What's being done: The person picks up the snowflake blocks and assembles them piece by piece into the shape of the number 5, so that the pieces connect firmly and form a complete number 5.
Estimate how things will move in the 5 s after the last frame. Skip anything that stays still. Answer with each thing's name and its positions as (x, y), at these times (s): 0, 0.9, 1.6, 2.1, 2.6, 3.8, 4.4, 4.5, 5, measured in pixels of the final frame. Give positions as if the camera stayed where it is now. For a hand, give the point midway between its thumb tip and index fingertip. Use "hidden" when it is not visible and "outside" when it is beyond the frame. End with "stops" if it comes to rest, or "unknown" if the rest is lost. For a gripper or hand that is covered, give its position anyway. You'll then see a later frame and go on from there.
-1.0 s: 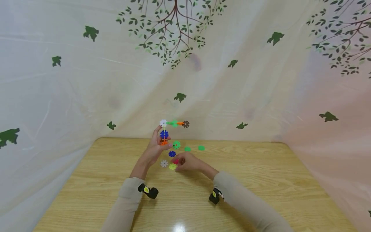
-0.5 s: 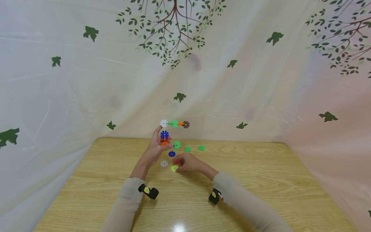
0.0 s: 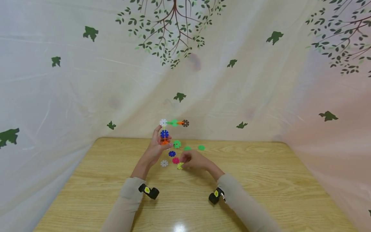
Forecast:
yellow snowflake block: (180, 166) (183, 149) (183, 145) (183, 145) (180, 144) (181, 144) (184, 142) stops
right hand: (182, 165) (184, 149) (185, 146) (185, 146) (183, 146) (183, 146) (186, 144) stops

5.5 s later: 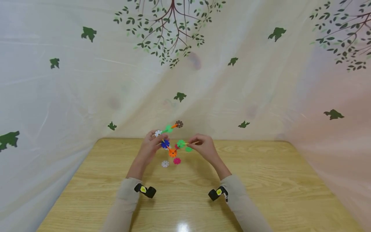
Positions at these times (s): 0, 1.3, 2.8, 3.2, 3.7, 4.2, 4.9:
multicolored snowflake block assembly: (165, 144) (164, 173) (160, 173) (159, 172) (160, 171) (161, 171) (163, 171)
yellow snowflake block: (186, 144) (179, 160) (175, 156) (175, 155) (175, 154) (177, 154) (178, 155)
pink snowflake block: (177, 161) (177, 161) (177, 161) (177, 161) (178, 162) (185, 163) (186, 153)
left hand: (164, 133) (158, 167) (176, 156) (176, 156) (176, 155) stops
right hand: (188, 144) (182, 159) (182, 156) (179, 161) (178, 162) (185, 163) (186, 152)

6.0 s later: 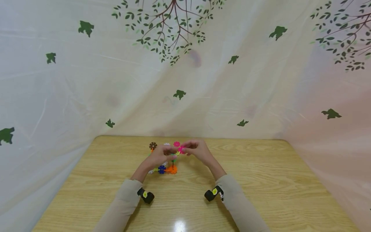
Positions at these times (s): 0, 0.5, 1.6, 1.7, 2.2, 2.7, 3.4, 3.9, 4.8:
multicolored snowflake block assembly: (162, 169) (161, 170) (157, 169) (155, 169) (148, 168) (148, 168) (151, 171) (158, 171) (161, 171)
pink snowflake block: (182, 150) (181, 150) (177, 148) (174, 148) (168, 148) (167, 148) (169, 147) (174, 147) (174, 146)
white snowflake block: (164, 163) (164, 163) (164, 163) (164, 163) (164, 163) (165, 162) (175, 167) (182, 162) (182, 148)
left hand: (179, 154) (179, 154) (176, 151) (174, 149) (168, 148) (166, 148) (169, 148) (174, 148) (176, 146)
right hand: (182, 148) (182, 148) (181, 148) (182, 147) (171, 160) (165, 163) (176, 167) (183, 161) (184, 148)

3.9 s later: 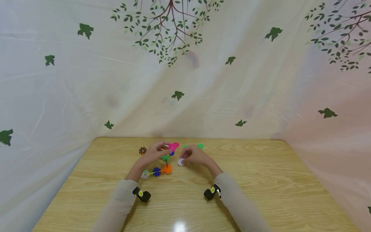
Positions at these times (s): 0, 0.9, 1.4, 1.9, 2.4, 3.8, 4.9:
white snowflake block: (181, 162) (181, 148) stops
right hand: (181, 161) (182, 148) stops

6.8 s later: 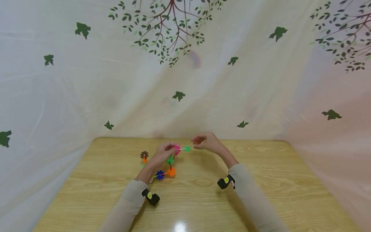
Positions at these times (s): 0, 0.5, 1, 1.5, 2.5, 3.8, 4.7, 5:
green snowflake block: hidden (200, 147) (201, 147) (204, 154) (189, 147) (186, 149) stops
right hand: (193, 145) (201, 146) (201, 148) (204, 154) (191, 146) (188, 147) stops

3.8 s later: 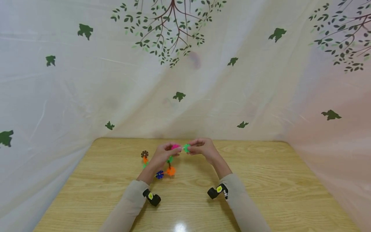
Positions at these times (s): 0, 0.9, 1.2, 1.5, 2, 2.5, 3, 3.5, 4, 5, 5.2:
multicolored snowflake block assembly: (159, 175) (161, 173) (160, 175) (158, 174) (154, 173) (153, 173) (152, 173) (161, 176) (164, 176) (164, 181) (163, 181)
pink snowflake block: (174, 148) (173, 146) (172, 148) (171, 146) (168, 145) (167, 145) (167, 146) hidden hidden (167, 153) (167, 153)
green snowflake block: (187, 148) (185, 147) (185, 148) (183, 146) (179, 145) (179, 145) (179, 146) (175, 140) (174, 139) (173, 142) (173, 142)
left hand: (181, 148) (181, 145) (182, 147) (181, 145) (177, 144) (177, 145) (177, 145) (174, 139) stops

